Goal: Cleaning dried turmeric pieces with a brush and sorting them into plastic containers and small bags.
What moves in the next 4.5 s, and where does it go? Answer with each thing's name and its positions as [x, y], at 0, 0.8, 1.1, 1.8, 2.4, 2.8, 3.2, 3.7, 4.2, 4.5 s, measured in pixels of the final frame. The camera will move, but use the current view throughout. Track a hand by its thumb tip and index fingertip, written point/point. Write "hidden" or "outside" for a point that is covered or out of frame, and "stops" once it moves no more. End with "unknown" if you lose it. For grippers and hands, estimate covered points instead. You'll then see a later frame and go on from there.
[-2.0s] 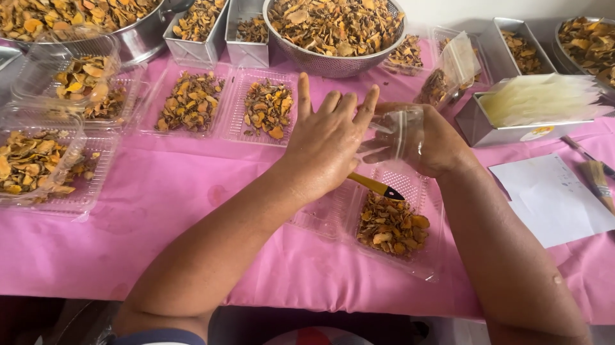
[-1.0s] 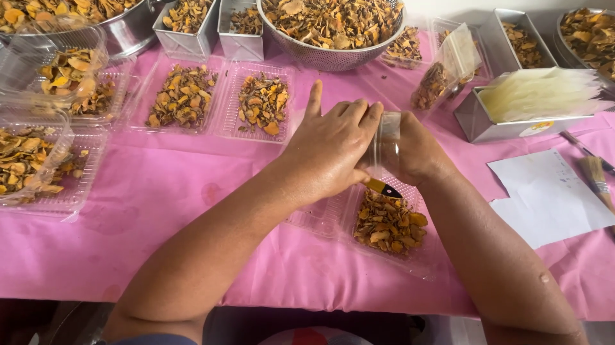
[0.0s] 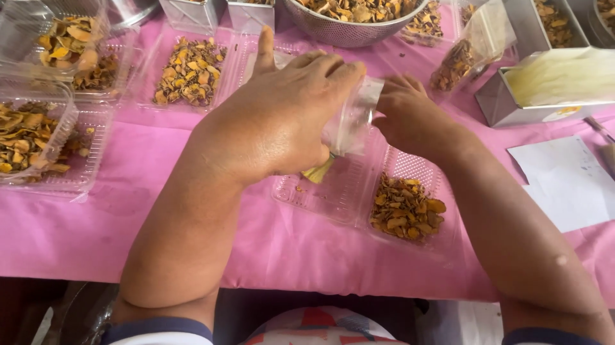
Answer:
small clear zip bag: [327, 107] [344, 134] [347, 137] [383, 140] [402, 138] [406, 89] [356, 122] [359, 134] [377, 139] [398, 140]
yellow-handled brush: [332, 155] [357, 101] stops
bunch of dried turmeric pieces: [406, 208] [405, 209] [409, 209] [409, 208] [409, 208] [409, 208] [406, 212] [410, 212] [427, 222] [427, 222]
left hand: [308, 150]/[346, 91] [340, 161]/[381, 118] [345, 164]/[381, 120] [381, 158]/[424, 111] [403, 169]/[421, 96] [423, 132]/[408, 23] [350, 148]/[393, 93] [353, 163]/[392, 118] [374, 163]/[413, 119] [405, 174]/[419, 103]
right hand: [372, 124]/[362, 123] [414, 201]/[398, 183] [421, 192]/[405, 175] [416, 160]/[431, 128] [435, 116]/[427, 112] [539, 66]/[542, 57] [414, 211]/[391, 181] [416, 186]/[412, 172] [415, 158]/[418, 140] [434, 137]/[427, 123]

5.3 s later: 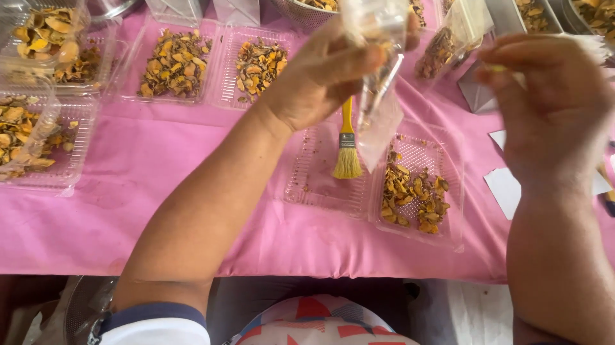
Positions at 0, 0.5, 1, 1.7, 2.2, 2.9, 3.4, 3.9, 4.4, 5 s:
small clear zip bag: [377, 77] [358, 92] [351, 101] [335, 108] [329, 109] [336, 112] [374, 123] [393, 116] [386, 119] [395, 119]
clear plastic clamshell container: [373, 178] [373, 178] [373, 178] [370, 163] [360, 161] [359, 171] stops
bunch of dried turmeric pieces: [413, 196] [413, 196] [413, 196] [413, 196] [413, 196] [380, 196] [391, 199] stops
left hand: [377, 62]/[341, 77] [359, 126]/[388, 53] [345, 133]/[376, 68] [328, 141]/[367, 86] [316, 134]/[357, 85] [331, 140]/[375, 86] [366, 162]/[399, 93] [392, 156]/[408, 96] [399, 155]/[415, 105] [399, 159]/[423, 113]
right hand: [488, 73]/[494, 56] [390, 176]/[393, 138] [396, 170]/[395, 137] [399, 149]/[392, 141] [385, 153]/[382, 135] [379, 189]/[361, 179] [422, 138]/[411, 122] [406, 109]/[421, 85] [424, 89]/[413, 89] [421, 156]/[409, 122]

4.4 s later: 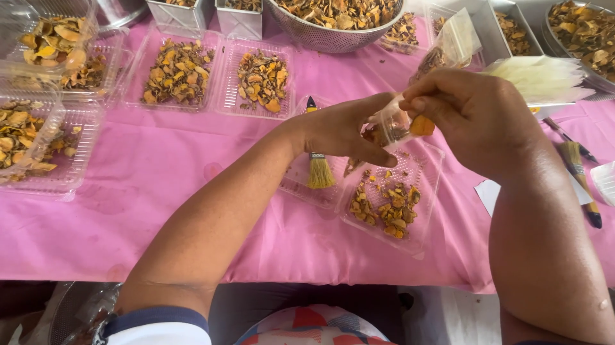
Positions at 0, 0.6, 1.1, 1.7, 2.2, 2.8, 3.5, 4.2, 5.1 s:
small clear zip bag: [382, 129] [391, 130] [384, 132] [390, 127] [385, 139] [362, 131] [350, 138] stops
left hand: [395, 163]/[409, 117] [395, 167]/[417, 125] [392, 167]/[422, 105] [403, 171]/[429, 109] [399, 186]/[410, 93] [365, 173]/[379, 104] [345, 178]/[367, 121] [338, 172]/[364, 120] [341, 173]/[366, 122]
right hand: [418, 103]/[407, 102] [416, 165]/[404, 133] [407, 170]/[405, 148] [421, 137]/[396, 142] [401, 160]/[380, 145] [437, 139]/[424, 132] [398, 181]/[383, 158] [397, 222]/[376, 176] [388, 195]/[382, 184]

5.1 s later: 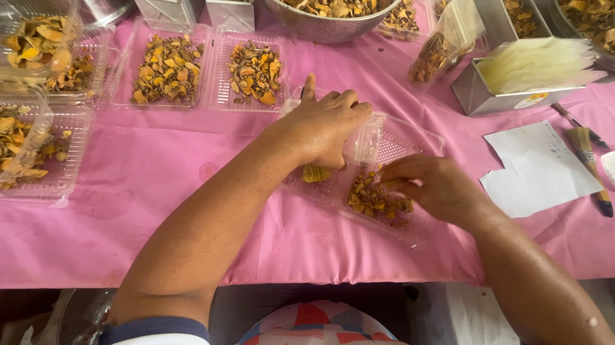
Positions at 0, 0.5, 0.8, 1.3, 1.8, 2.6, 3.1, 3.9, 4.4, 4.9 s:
small clear zip bag: [346, 132] [365, 131] [374, 122] [383, 111] [388, 98] [383, 91] [377, 95] [362, 108] [387, 117] [396, 119]
bunch of dried turmeric pieces: [380, 196] [380, 196] [380, 196] [380, 196] [380, 196] [367, 192] [367, 192] [387, 197] stops
left hand: [340, 167]/[364, 114] [366, 174]/[384, 110] [383, 160]/[386, 89] [406, 151]/[404, 73] [407, 147]/[403, 57] [391, 141]/[394, 46] [385, 148]/[386, 56] [356, 147]/[378, 74] [392, 158]/[397, 87] [401, 164]/[413, 83]
right hand: [389, 189]/[382, 178] [387, 124]/[383, 114] [402, 115]/[389, 90] [405, 86]/[405, 78] [462, 62]/[466, 60] [365, 205]/[350, 186] [364, 201]/[352, 194] [417, 148]/[412, 126] [413, 126]/[413, 103] [443, 104]/[444, 86]

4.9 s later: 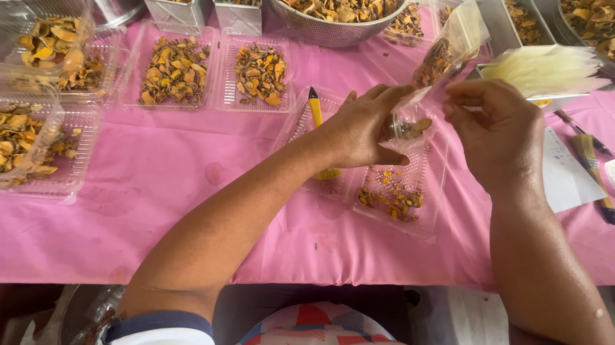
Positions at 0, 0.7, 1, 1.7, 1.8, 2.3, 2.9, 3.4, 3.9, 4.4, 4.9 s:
small clear zip bag: [399, 123] [402, 150] [395, 149] [357, 133] [357, 133] [363, 145] [365, 149] [370, 139] [389, 131] [395, 120] [392, 100]
bunch of dried turmeric pieces: [391, 199] [391, 199] [391, 199] [385, 198] [384, 197] [377, 198] [376, 199] [392, 201] stops
left hand: [403, 168]/[416, 87] [416, 200]/[437, 128] [402, 186]/[430, 125] [353, 157]/[382, 110] [348, 158]/[376, 112] [350, 172]/[383, 118] [355, 171]/[378, 129] [363, 171]/[385, 118] [397, 168]/[404, 111] [412, 161]/[415, 86] [410, 140]/[410, 58]
right hand: [446, 108]/[447, 91] [425, 179]/[407, 175] [422, 167]/[413, 176] [415, 208]/[387, 194] [404, 200]/[384, 189] [387, 205]/[359, 185] [376, 212]/[359, 204] [399, 179]/[395, 170] [408, 120]/[401, 109] [431, 95]/[416, 98] [402, 216]/[387, 195]

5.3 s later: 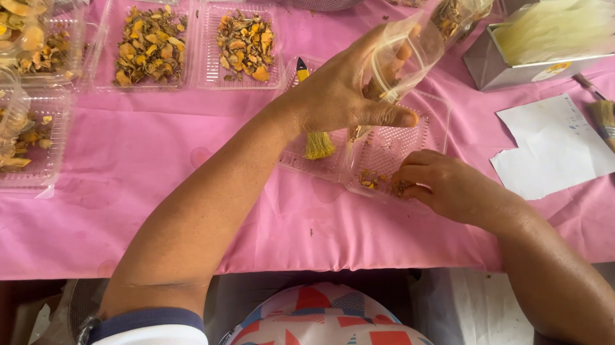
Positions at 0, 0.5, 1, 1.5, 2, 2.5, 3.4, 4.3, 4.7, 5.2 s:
small clear zip bag: [394, 71] [398, 100] [393, 92] [399, 93] [399, 93] [396, 101] [401, 93] [405, 91] stops
left hand: [410, 121]/[411, 23] [405, 156]/[419, 59] [412, 147]/[418, 44] [410, 147]/[417, 49] [411, 151]/[423, 51] [414, 153]/[422, 58] [414, 148]/[421, 48] [418, 148]/[426, 46] [416, 146]/[424, 42] [413, 145]/[423, 41]
right hand: [404, 188]/[394, 185] [427, 99]/[429, 70] [438, 126]/[432, 120] [407, 186]/[392, 190] [421, 157]/[414, 151] [438, 76]/[426, 67] [416, 188]/[411, 197] [386, 183]/[366, 183] [389, 186]/[377, 190] [386, 187]/[384, 190]

